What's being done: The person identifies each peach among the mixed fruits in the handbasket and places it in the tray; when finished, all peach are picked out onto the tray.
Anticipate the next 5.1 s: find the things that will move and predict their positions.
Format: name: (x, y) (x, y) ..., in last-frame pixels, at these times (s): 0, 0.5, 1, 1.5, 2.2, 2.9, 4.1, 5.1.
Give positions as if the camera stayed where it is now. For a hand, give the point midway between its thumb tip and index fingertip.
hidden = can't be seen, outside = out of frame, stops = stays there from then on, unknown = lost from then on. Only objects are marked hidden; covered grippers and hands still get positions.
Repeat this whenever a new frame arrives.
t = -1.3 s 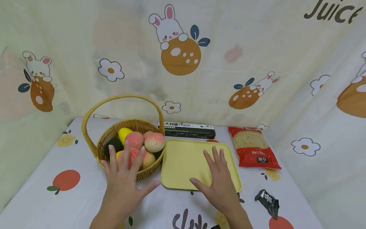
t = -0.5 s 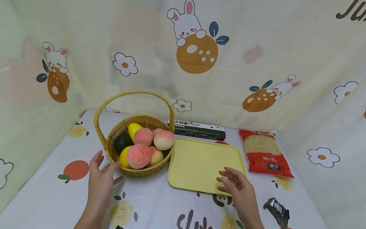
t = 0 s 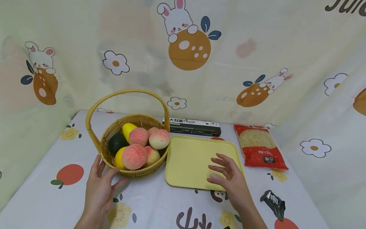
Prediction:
pale cream and pink peach: (160, 139) (160, 139) (159, 141) (157, 141) (167, 144) (191, 141) (180, 141) (184, 142)
right hand: (218, 160) (188, 145) (163, 142) (159, 141) (171, 142) (193, 139) (183, 137) (190, 140)

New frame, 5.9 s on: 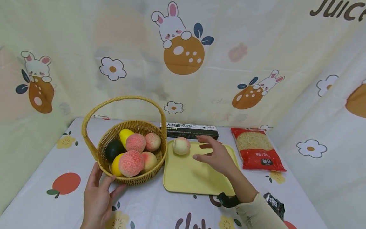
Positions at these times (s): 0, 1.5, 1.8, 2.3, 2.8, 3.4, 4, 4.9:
pink speckled peach: (132, 163) (131, 163) (130, 164) (130, 163) (137, 159) (171, 157) (192, 163) (204, 149)
right hand: (200, 146) (133, 161) (129, 164) (131, 164) (138, 158) (174, 155) (194, 159) (206, 144)

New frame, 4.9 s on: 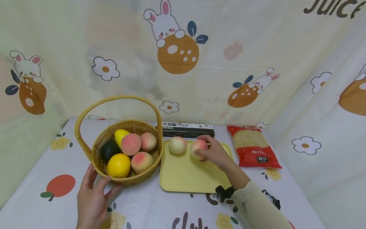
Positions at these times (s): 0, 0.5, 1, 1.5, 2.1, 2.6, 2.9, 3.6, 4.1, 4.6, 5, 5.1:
right hand: (202, 143) (199, 140) (200, 141) (205, 142) (212, 146) (189, 150) (170, 148) (141, 140) (132, 142) (133, 146) stops

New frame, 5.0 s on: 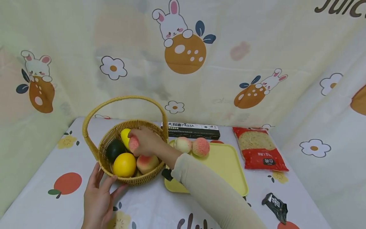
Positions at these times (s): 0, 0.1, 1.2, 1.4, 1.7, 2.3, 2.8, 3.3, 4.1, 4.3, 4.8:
pink speckled peach: (136, 144) (136, 145) (150, 144) (157, 146) (171, 147) (200, 156) (219, 157) (231, 156) (222, 149) stops
right hand: (140, 144) (139, 144) (152, 142) (159, 144) (173, 146) (201, 153) (219, 153) (230, 152) (221, 145) stops

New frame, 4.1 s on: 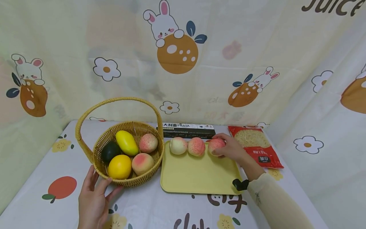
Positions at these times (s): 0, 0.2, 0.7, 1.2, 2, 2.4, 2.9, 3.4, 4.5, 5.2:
right hand: (217, 145) (215, 145) (215, 144) (220, 143) (230, 149) (219, 152) (193, 151) (160, 152) (143, 165) (143, 158)

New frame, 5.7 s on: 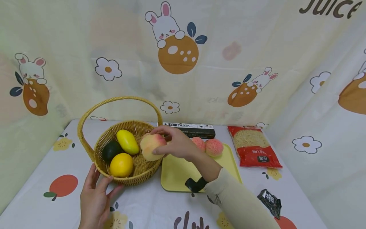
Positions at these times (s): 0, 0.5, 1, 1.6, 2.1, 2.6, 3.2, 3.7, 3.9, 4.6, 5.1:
yellowish peach with red blush: (153, 147) (184, 150) (189, 157) (180, 164) (177, 168) (176, 169) (176, 169) (176, 169) (176, 169) hidden hidden
small pink and cream peach: (149, 142) (149, 142) (149, 142) (149, 142) (149, 142) (149, 142) (149, 142) (149, 142) (149, 142) (145, 143) (141, 143)
right hand: (159, 142) (191, 144) (193, 152) (182, 160) (179, 166) (184, 163) (199, 154) (182, 148) (169, 148) (149, 146) (148, 146)

